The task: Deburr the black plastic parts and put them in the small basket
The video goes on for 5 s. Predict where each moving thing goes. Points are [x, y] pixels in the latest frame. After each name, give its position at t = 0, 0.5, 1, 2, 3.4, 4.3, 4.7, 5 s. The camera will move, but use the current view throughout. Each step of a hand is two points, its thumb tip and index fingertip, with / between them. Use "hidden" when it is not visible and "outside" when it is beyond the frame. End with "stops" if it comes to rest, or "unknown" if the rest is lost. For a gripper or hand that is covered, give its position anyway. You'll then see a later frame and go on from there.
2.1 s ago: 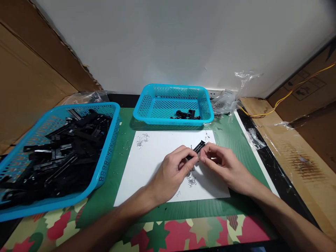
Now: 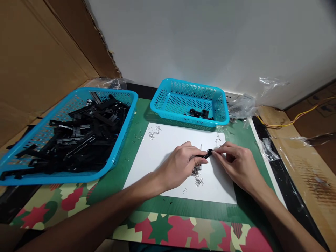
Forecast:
black plastic part: [205, 155] [196, 142] [197, 147] [203, 154] [195, 134] [199, 147] [203, 137] [209, 143]
thin metal deburring tool: [201, 148] [201, 148] [212, 152] [224, 141] hidden hidden [210, 144] [210, 144]
left hand: [204, 158]/[210, 158] [200, 143]/[202, 137] [200, 150]/[203, 144] [201, 157]/[209, 155] [197, 140]/[196, 138] [205, 147]/[201, 155] [199, 148]/[207, 147] [198, 152]/[205, 152]
right hand: [215, 152]/[212, 156] [201, 156]/[205, 160] [220, 159]/[222, 167] [215, 146]/[217, 148] [198, 157]/[195, 160] [206, 154]/[202, 153] [211, 154]/[208, 155] [217, 155]/[212, 155]

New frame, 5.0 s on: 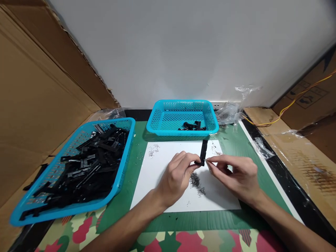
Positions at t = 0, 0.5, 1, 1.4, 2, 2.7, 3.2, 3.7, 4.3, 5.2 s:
black plastic part: [203, 154] [205, 155] [208, 158] [209, 160] [206, 156] [192, 151] [195, 156] [198, 163] [200, 163] [187, 138]
thin metal deburring tool: [203, 155] [203, 155] [203, 155] [203, 155] [203, 155] [204, 159] [220, 162] [199, 150] [198, 154] [208, 185]
left hand: [195, 164]/[201, 163] [195, 165]/[202, 166] [191, 166]/[202, 168] [192, 167]/[202, 170] [201, 163]/[200, 163] [190, 156]/[190, 152] [192, 162]/[193, 159] [198, 165]/[197, 167] [200, 166]/[200, 167] [183, 143]/[183, 138]
right hand: [211, 164]/[208, 165] [213, 167]/[208, 173] [211, 172]/[207, 175] [209, 174]/[208, 179] [213, 164]/[207, 159] [207, 165]/[211, 167] [216, 171]/[218, 176] [198, 154]/[203, 161] [199, 158]/[202, 164] [211, 161]/[218, 166]

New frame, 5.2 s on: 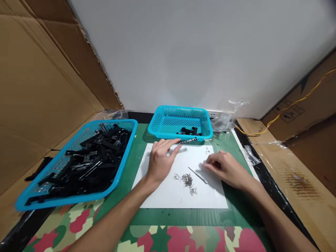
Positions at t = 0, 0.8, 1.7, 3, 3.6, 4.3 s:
black plastic part: [185, 141] [179, 131] stops
black plastic part: hidden hidden hidden [195, 156] [200, 170] [201, 170]
left hand: [181, 146]/[181, 141] [114, 135]/[115, 134] [118, 153]/[110, 149] [199, 158]/[200, 156] [204, 181]/[202, 171] [205, 181]/[201, 173]
right hand: [205, 164]/[211, 169] [219, 161]/[220, 163] [222, 156]/[223, 158] [211, 162]/[209, 161] [212, 167]/[209, 163] [212, 164]/[206, 163]

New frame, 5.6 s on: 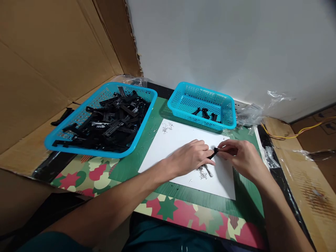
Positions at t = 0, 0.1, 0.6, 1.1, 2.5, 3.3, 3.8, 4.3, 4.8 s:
black plastic part: [212, 155] [211, 154] [210, 153] [210, 141] [210, 150] [208, 152] [207, 151] [208, 152] [204, 146]
left hand: [215, 164]/[211, 156] [215, 164]/[212, 156] [214, 160]/[214, 152] [213, 147]/[214, 150] [213, 157]/[216, 149] [211, 158]/[214, 154] [213, 157]/[214, 152] [214, 158]/[215, 153] [212, 151]/[213, 147]
right hand: [220, 151]/[217, 150] [220, 148]/[219, 151] [222, 150]/[221, 151] [222, 150]/[222, 154] [225, 150]/[226, 155] [220, 151]/[221, 156] [220, 150]/[222, 156] [220, 150]/[222, 156] [213, 161]/[219, 166]

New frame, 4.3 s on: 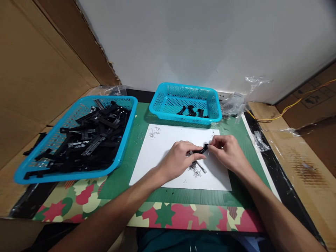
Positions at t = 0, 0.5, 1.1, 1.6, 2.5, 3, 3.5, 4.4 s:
black plastic part: [199, 150] [194, 146] [193, 146] [199, 152] [197, 149] [199, 144] [204, 145] [200, 137]
thin metal deburring tool: [201, 166] [201, 166] [209, 159] [218, 136] [222, 136] [212, 152] [212, 157] [198, 165]
left hand: [205, 156]/[206, 150] [202, 149]/[203, 145] [201, 148]/[201, 144] [203, 159]/[205, 157] [204, 154]/[204, 147] [202, 150]/[205, 144] [202, 155]/[210, 155] [199, 143]/[205, 150]
right hand: [211, 147]/[213, 152] [205, 159]/[211, 163] [223, 164]/[225, 167] [211, 141]/[213, 145] [217, 142]/[217, 146] [218, 159]/[217, 159] [215, 172]/[215, 176] [208, 147]/[200, 146]

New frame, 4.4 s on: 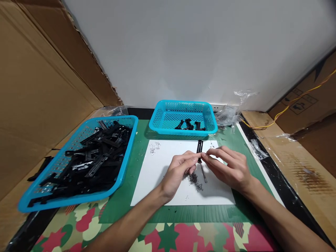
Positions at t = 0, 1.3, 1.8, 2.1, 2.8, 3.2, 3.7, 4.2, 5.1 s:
black plastic part: [200, 150] [202, 157] [201, 164] [201, 164] [201, 165] [193, 153] [192, 153] [199, 161] [201, 162]
thin metal deburring tool: [203, 172] [203, 172] [203, 172] [203, 172] [203, 172] [203, 172] [206, 170] [216, 148] [211, 152]
left hand: [199, 157]/[206, 163] [202, 163]/[205, 157] [205, 169]/[208, 164] [204, 168]/[207, 163] [204, 168]/[207, 163] [199, 155]/[199, 150] [196, 155]/[198, 150] [203, 166]/[205, 161] [200, 164]/[206, 163]
right hand: [209, 160]/[200, 159] [211, 155]/[213, 159] [213, 159]/[211, 164] [213, 159]/[211, 164] [211, 159]/[210, 165] [205, 166]/[207, 171] [215, 175]/[216, 179] [212, 150]/[216, 148] [210, 154]/[210, 153]

